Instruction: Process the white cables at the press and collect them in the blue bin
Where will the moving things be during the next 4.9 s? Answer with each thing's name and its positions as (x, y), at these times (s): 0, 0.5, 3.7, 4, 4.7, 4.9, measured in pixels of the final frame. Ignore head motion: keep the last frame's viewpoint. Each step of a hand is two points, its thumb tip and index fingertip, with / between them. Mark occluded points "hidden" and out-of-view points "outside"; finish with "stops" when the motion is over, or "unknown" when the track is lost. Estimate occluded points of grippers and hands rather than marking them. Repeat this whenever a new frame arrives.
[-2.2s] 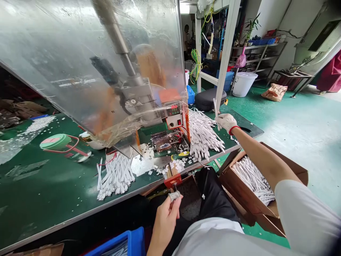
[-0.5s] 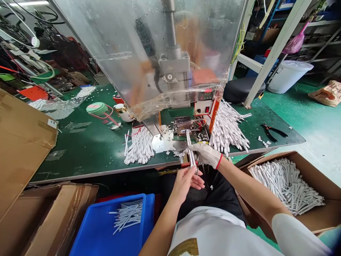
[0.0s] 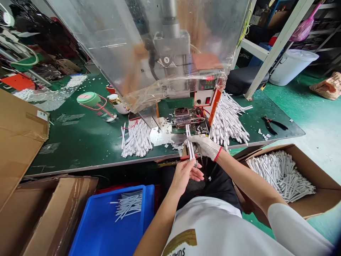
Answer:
left hand: (196, 158)/(201, 167) (196, 154)/(204, 164) (173, 171)/(171, 169) (182, 175)/(182, 175) (208, 170)/(210, 171) (205, 172)/(208, 172)
right hand: (187, 138)/(186, 142) (185, 128)/(184, 132) (233, 111)/(236, 114) unknown

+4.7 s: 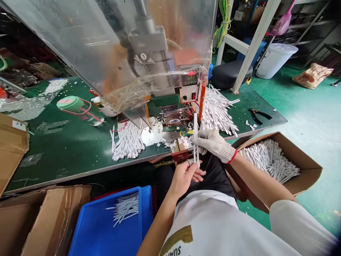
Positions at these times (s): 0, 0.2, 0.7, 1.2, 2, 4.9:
pair of white cables: (196, 139) (192, 140) (185, 142) (177, 140) (178, 141) hidden
left hand: (198, 163)/(202, 163) (196, 166)/(200, 165) (192, 164)/(195, 166) (183, 155)/(189, 162) (182, 150)/(191, 158) (173, 170)/(176, 169)
right hand: (192, 140)/(193, 143) (188, 142)/(189, 144) (180, 141)/(184, 146) (173, 133)/(178, 139) (173, 127)/(173, 132) (230, 111)/(228, 113)

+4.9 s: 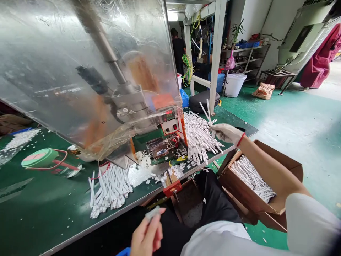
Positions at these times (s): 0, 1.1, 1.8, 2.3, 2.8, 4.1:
pair of white cables: (210, 122) (181, 177) (173, 178) (167, 172) stops
left hand: (167, 209)/(171, 206) (191, 206)/(196, 205) (183, 205)/(190, 204) (175, 187)/(185, 195) (176, 185)/(185, 194) (175, 183)/(185, 189)
right hand: (209, 133)/(209, 135) (178, 183)/(179, 185) (169, 176)/(174, 181) (163, 168)/(170, 169) (163, 167)/(169, 169) (162, 158)/(162, 163)

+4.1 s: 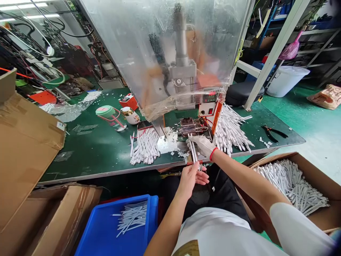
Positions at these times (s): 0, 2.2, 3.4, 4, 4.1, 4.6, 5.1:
left hand: (199, 161)/(206, 170) (197, 182)/(197, 184) (200, 167)/(203, 170) (198, 163)/(204, 171) (198, 163)/(204, 171) (197, 159)/(205, 171) (195, 160)/(205, 171)

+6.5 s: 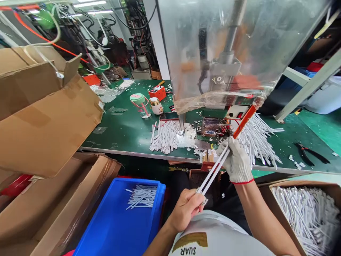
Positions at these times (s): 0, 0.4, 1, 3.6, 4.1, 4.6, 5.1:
pair of white cables: (214, 171) (208, 178) (218, 185) hidden hidden hidden hidden
single white cable: hidden hidden hidden hidden (149, 128) (179, 159) (190, 165)
black and red cutting pliers: (309, 154) (309, 154) (309, 154) hidden hidden hidden (211, 157)
left hand: (201, 197)/(195, 218) (206, 200)/(208, 211) (210, 204)/(211, 214) (164, 129)/(161, 130) (151, 122)/(149, 123) (182, 156)/(180, 155) (191, 165)/(191, 162)

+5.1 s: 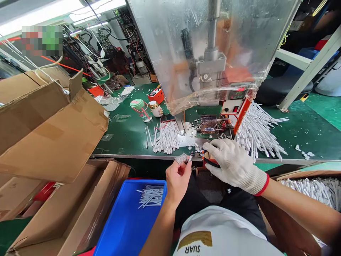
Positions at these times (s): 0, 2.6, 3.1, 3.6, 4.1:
black and red cutting pliers: (206, 154) hidden hidden (310, 138) (310, 138)
pair of white cables: hidden hidden (308, 125) (241, 147) (216, 147)
left hand: (190, 162)/(190, 159) (213, 184)/(210, 184) (244, 187)/(243, 189) (243, 171)/(240, 178) (222, 168)/(223, 172)
right hand: (207, 162)/(205, 146) (285, 129)/(289, 133) (298, 134)/(299, 138) (237, 156)/(240, 160) (214, 145)/(217, 151)

